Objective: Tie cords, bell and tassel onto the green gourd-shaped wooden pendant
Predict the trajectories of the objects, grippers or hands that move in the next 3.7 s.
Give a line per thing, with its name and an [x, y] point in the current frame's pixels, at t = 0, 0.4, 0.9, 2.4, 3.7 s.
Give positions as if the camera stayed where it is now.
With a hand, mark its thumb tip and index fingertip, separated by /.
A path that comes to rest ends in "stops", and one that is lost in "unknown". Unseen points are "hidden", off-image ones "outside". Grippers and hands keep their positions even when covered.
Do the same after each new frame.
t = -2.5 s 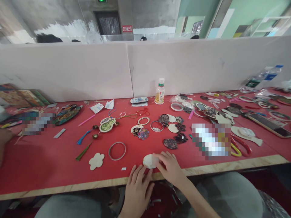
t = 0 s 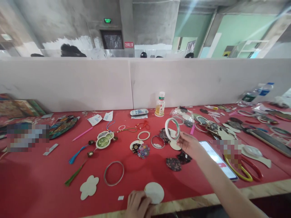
white tape roll: [172, 129] [149, 186] [145, 206] [154, 187] [147, 203]
left hand: [150, 203]/[150, 201] [162, 212]/[142, 173] outside/[139, 181] outside/[162, 201] [146, 215]/[144, 184]
right hand: [180, 134]/[179, 133] [159, 179]/[157, 186] [158, 213]/[153, 188] [166, 184]/[162, 176] [162, 192]/[160, 193]

